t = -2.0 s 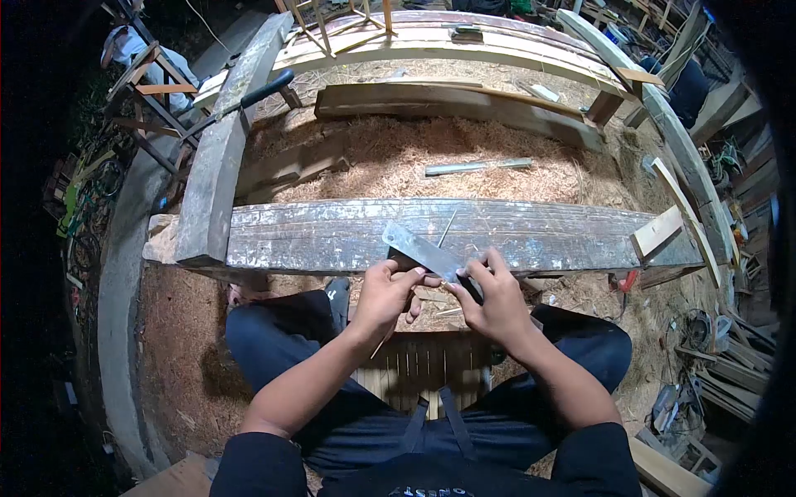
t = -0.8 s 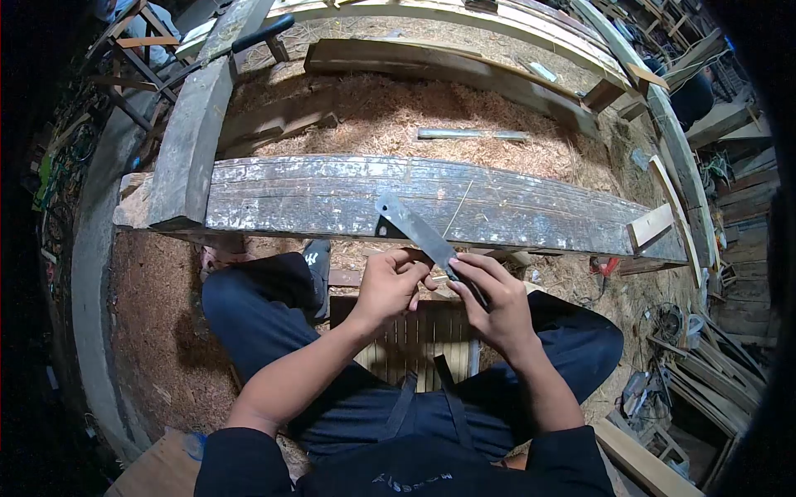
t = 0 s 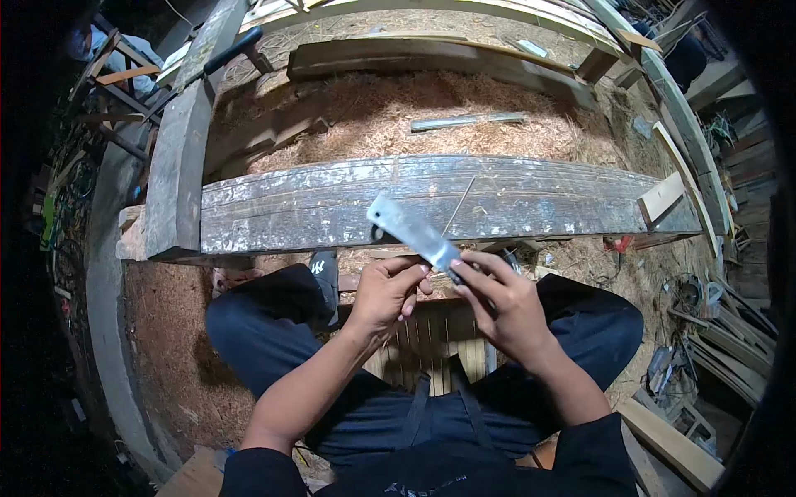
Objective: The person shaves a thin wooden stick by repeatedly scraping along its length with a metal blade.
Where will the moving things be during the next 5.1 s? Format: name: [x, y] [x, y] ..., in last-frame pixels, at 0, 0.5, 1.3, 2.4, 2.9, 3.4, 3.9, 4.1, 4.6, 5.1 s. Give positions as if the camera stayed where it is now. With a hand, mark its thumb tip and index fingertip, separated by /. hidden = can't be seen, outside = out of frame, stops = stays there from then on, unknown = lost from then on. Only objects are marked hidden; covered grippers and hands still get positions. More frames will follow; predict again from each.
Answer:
metal cleaver with dark handle: [432, 246] [435, 247] [445, 232] [447, 231] [449, 231] [433, 248] [443, 237] [460, 218] [461, 217] [466, 211]
right hand: [463, 291]/[459, 264] [468, 289]/[465, 261] [480, 281]/[466, 250] [475, 280]/[467, 253] [477, 278]/[468, 251] [465, 293]/[453, 265] [476, 280]/[467, 251] [486, 268]/[479, 238] [490, 263]/[484, 236] [487, 257]/[482, 230]

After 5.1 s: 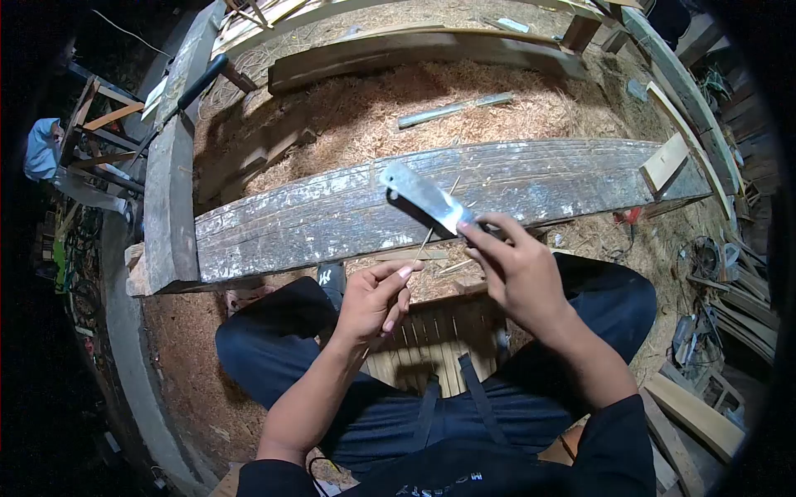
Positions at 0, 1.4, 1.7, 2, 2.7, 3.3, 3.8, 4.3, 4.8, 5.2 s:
metal cleaver with dark handle: [445, 210] [437, 225] [436, 233] [513, 157] [461, 18] [415, 18] [335, 83] [351, 84] [367, 73] [374, 73]
thin wooden stick: [415, 260] [408, 263] [411, 263] [398, 248] [391, 86] [371, 85] [338, 112] [353, 119] [359, 99] [362, 98]
left hand: [403, 270]/[418, 269] [402, 270]/[418, 267] [402, 270]/[417, 268] [386, 262]/[402, 258] [377, 107]/[386, 102] [367, 103]/[369, 94] [332, 104]/[346, 103] [343, 105]/[362, 88] [349, 100]/[366, 94] [350, 101]/[364, 96]
right hand: [474, 255]/[465, 227] [473, 274]/[463, 245] [469, 279]/[455, 252] [531, 197]/[526, 171] [426, 36]/[430, 62] [413, 26]/[397, 55] [363, 105]/[380, 88] [375, 109]/[400, 98] [397, 98]/[422, 90] [403, 102]/[427, 92]

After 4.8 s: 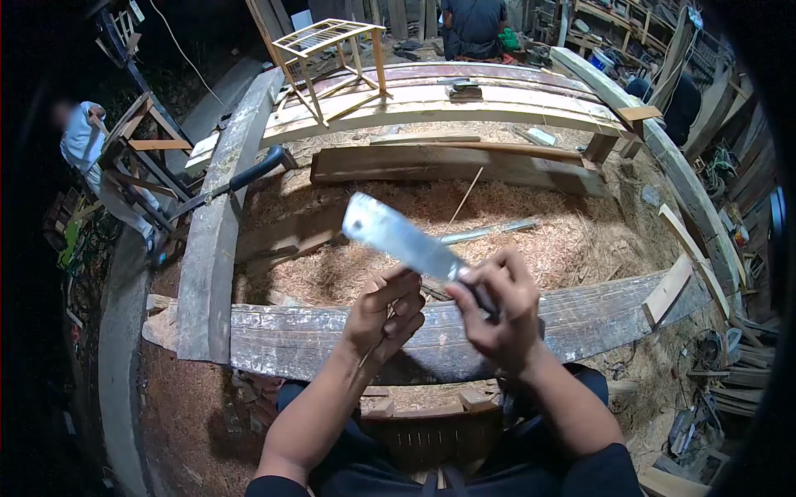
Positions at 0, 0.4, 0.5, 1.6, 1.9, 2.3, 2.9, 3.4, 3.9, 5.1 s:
metal cleaver with dark handle: [430, 256] [436, 257] [444, 251] [515, 211] [515, 201] [430, 246] [449, 244] [455, 239] [464, 231] [507, 226]
thin wooden stick: [418, 273] [421, 273] [424, 266] [441, 254] [442, 254] [425, 260] [432, 257] [432, 255] [435, 259] [453, 286]
left hand: [410, 273]/[424, 269] [410, 274]/[423, 272] [411, 271]/[427, 270] [430, 270]/[440, 251] [430, 271]/[439, 251] [418, 268]/[428, 249] [412, 267]/[420, 276] [413, 271]/[430, 265] [416, 280]/[433, 263] [456, 287]/[461, 273]
right hand: [452, 286]/[473, 281] [456, 291]/[476, 283] [459, 285]/[481, 278] [506, 224]/[493, 249] [515, 215]/[493, 240] [454, 282]/[465, 270] [460, 276]/[480, 269] [466, 274]/[488, 268] [479, 269]/[499, 263] [476, 251]/[465, 266]

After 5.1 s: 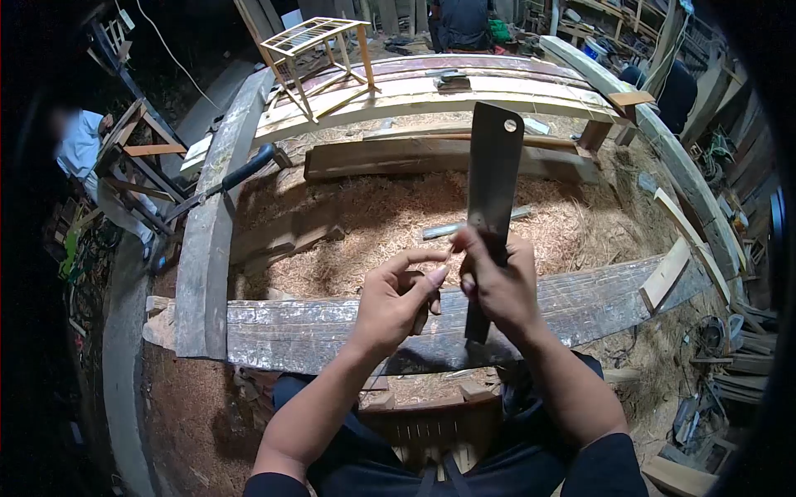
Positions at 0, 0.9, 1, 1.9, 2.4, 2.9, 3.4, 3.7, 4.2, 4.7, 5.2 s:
metal cleaver with dark handle: [490, 209] [422, 253] [416, 263] [423, 253] [420, 260] [420, 259] [432, 238] [434, 242] [420, 273] [427, 261] [424, 263]
thin wooden stick: [438, 271] [391, 332] [391, 333] [389, 334] [390, 336] [391, 336] [391, 331] [390, 327] [389, 341] stops
left hand: [441, 272]/[446, 259] [409, 270]/[422, 275] [407, 270]/[420, 276] [403, 269]/[413, 276] [408, 274]/[417, 280] [408, 269]/[417, 281] [411, 265]/[425, 259] [411, 262]/[421, 256] [412, 273]/[417, 287] stops
right hand: [458, 235]/[449, 250] [434, 284]/[450, 272] [431, 290]/[448, 279] [436, 281]/[453, 269] [432, 289]/[451, 276] [434, 285]/[450, 274] [446, 268]/[462, 258] [454, 272]/[475, 265] [432, 299]/[456, 291] [438, 289]/[462, 280] [437, 286]/[461, 280]

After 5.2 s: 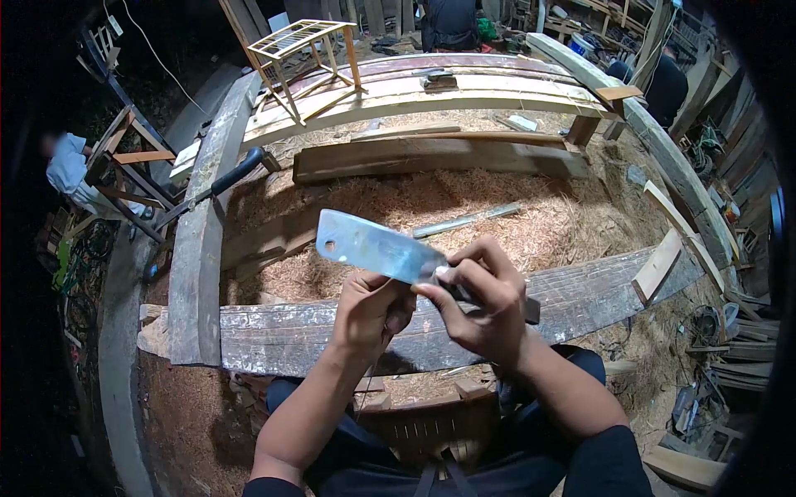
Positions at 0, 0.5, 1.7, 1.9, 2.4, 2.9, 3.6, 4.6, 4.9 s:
metal cleaver with dark handle: [414, 262] [491, 232] [465, 200] [481, 193] [412, 221] [399, 262] [393, 267] [392, 266] [398, 261]
thin wooden stick: [383, 335] [385, 324] [394, 319] [395, 315] [374, 324] [365, 342] [359, 360] [364, 364] [364, 366]
left hand: [403, 273]/[411, 283] [408, 267]/[419, 257] [418, 274]/[428, 263] [420, 272]/[430, 263] [394, 259]/[407, 257] [388, 269]/[396, 287] [393, 287]/[398, 287] stops
right hand: [428, 285]/[451, 277] [510, 205]/[477, 224] [436, 248]/[436, 261] [444, 239]/[443, 253] [428, 264]/[439, 277] [400, 289]/[440, 281] [393, 297]/[439, 285] [392, 296]/[439, 284] [396, 290]/[439, 282]

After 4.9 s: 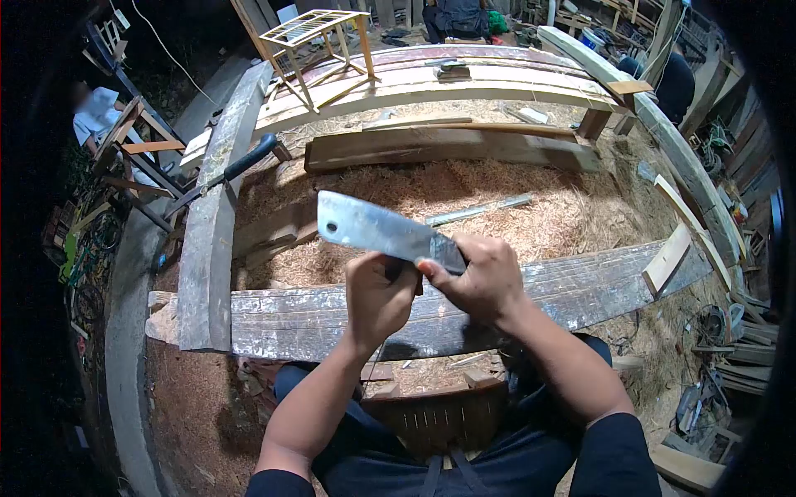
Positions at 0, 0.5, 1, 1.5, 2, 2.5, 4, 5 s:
metal cleaver with dark handle: [417, 242] [420, 235] [411, 248] [416, 241] [413, 245] [452, 195] [417, 249] [424, 248]
left hand: [412, 262]/[419, 264] [414, 265]/[422, 265] [413, 265]/[421, 271] [414, 265]/[421, 269] [412, 266]/[419, 279] [417, 249]/[428, 250] [407, 267]/[415, 275] [411, 265]/[418, 271]
right hand: [415, 270]/[456, 265] [417, 265]/[462, 259] [415, 270]/[457, 261] [413, 271]/[461, 268] [413, 275]/[459, 266] [454, 215]/[484, 248] [424, 274]/[463, 266] [430, 276]/[467, 266]

